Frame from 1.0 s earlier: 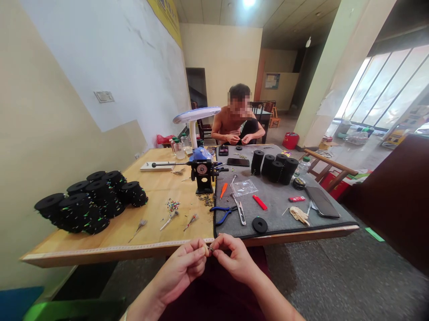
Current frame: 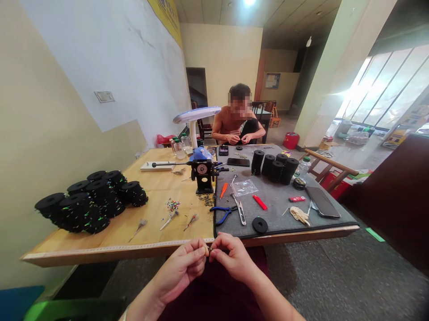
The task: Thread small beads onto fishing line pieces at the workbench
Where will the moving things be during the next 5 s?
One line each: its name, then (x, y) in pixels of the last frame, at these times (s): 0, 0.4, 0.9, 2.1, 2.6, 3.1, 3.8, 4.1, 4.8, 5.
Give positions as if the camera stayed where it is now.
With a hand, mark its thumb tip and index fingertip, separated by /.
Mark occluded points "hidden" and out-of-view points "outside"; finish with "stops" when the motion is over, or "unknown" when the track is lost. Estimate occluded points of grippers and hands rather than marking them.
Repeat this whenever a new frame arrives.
black foam spool: (260, 226) (260, 226) (260, 226) (260, 226) (260, 226) (258, 227) (202, 263) (195, 252) stops
beaded fishing line: (209, 252) (210, 252) (209, 251) (208, 252) (215, 254) (216, 276) (208, 300) (206, 298) hidden hidden
left hand: (207, 247)/(201, 257) (206, 248)/(202, 257) (208, 249)/(204, 256) (210, 249)/(202, 259) (210, 255)/(204, 265) (199, 286)/(201, 294) (207, 275)/(204, 244) (199, 261)/(199, 237) (202, 257)/(199, 238) (203, 254)/(202, 241)
right hand: (211, 251)/(211, 258) (213, 253)/(213, 262) (213, 251)/(210, 255) (211, 251)/(214, 258) (228, 242)/(224, 243) (258, 227)/(261, 224) (209, 253)/(206, 252) (202, 273)/(207, 282) (202, 269)/(211, 273) (204, 268)/(209, 274)

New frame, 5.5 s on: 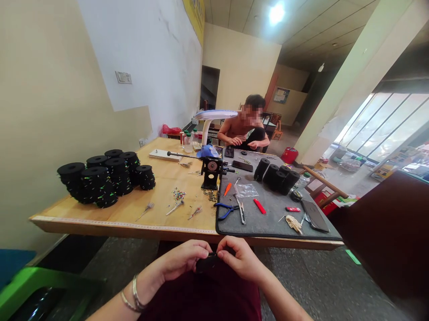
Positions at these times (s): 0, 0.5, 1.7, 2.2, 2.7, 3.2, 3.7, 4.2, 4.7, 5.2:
black foam spool: (206, 262) (206, 264) (214, 252) (218, 255) (217, 259) (216, 257) (219, 254) (221, 258) stops
left hand: (208, 257)/(212, 260) (205, 251)/(208, 256) (211, 245)/(215, 247) (219, 250)/(220, 250) (218, 254)/(216, 255) (213, 255)/(215, 249) (215, 258)/(217, 248) (223, 257)/(219, 251) (219, 261)/(221, 250) (222, 262)/(220, 251)
right hand: (219, 253)/(218, 257) (221, 255)/(219, 260) (219, 256)/(218, 254) (221, 258)/(219, 255) (226, 255)/(224, 260) (224, 252)/(224, 258) (225, 249)/(222, 255) (225, 251)/(221, 255) (228, 247)/(227, 254) (227, 251)/(225, 256)

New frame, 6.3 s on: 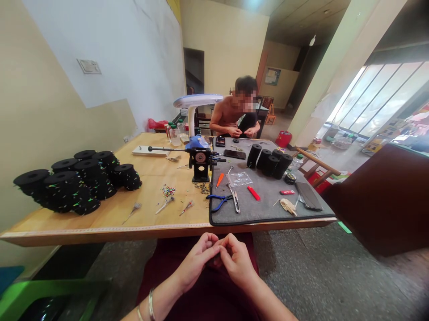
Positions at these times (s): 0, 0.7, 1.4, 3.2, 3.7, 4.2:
left hand: (218, 249)/(217, 244) (218, 255)/(217, 250) (217, 256)/(215, 252) (172, 246)/(176, 246) unknown
right hand: (218, 244)/(219, 251) (218, 247)/(217, 253) (217, 246)/(217, 252) (192, 209)/(189, 210) (164, 197)/(161, 198) (163, 200)/(159, 199)

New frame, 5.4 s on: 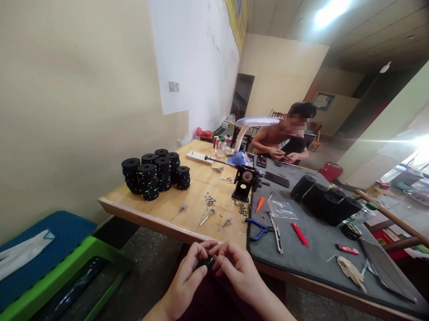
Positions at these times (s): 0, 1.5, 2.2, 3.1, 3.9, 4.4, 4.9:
black foam spool: (206, 263) (212, 271) (215, 275) (220, 277) (222, 272) (222, 273) (219, 268)
left hand: (208, 264)/(207, 263) (216, 276)/(217, 259) (217, 283)/(220, 261) (223, 279)/(224, 259) (224, 272)/(224, 256) (224, 272)/(225, 255) (227, 263)/(223, 254)
right hand: (216, 256)/(219, 263) (227, 267)/(229, 274) (229, 270)/(231, 278) (232, 267)/(229, 270) (232, 271)/(232, 268) (231, 263)/(233, 271) (229, 272)/(227, 278)

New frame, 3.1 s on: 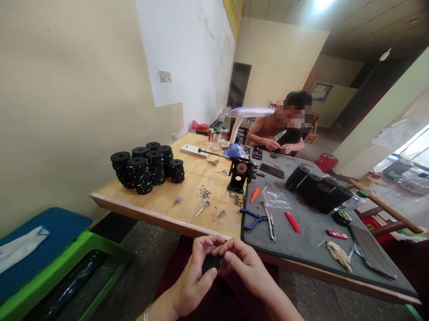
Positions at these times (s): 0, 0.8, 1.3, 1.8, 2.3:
black foam spool: (212, 264) (214, 259) (215, 260) (211, 256) (210, 252)
left hand: (215, 266)/(216, 247) (216, 260)/(217, 244) (216, 259)/(217, 244) (219, 251)/(215, 243) (218, 249)/(214, 241)
right hand: (223, 254)/(221, 258) (223, 258)/(224, 256) (223, 251)/(225, 258) (221, 260)/(219, 264) (220, 262)/(217, 266)

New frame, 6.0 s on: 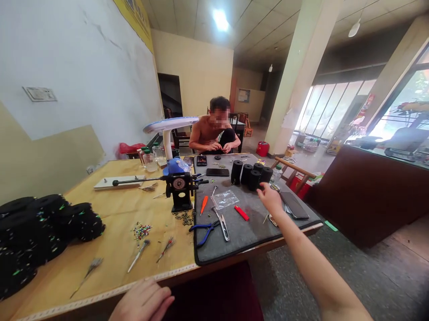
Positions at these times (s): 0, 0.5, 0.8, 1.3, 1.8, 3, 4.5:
black foam spool: hidden (258, 168) (257, 167) (211, 251) (201, 273) (236, 247) (248, 228)
right hand: (259, 189)/(260, 184) (253, 176)/(256, 173) (255, 175)/(256, 171) (214, 265)/(213, 255) (205, 284)/(205, 275) (244, 254)/(239, 245) (174, 297)/(173, 299)

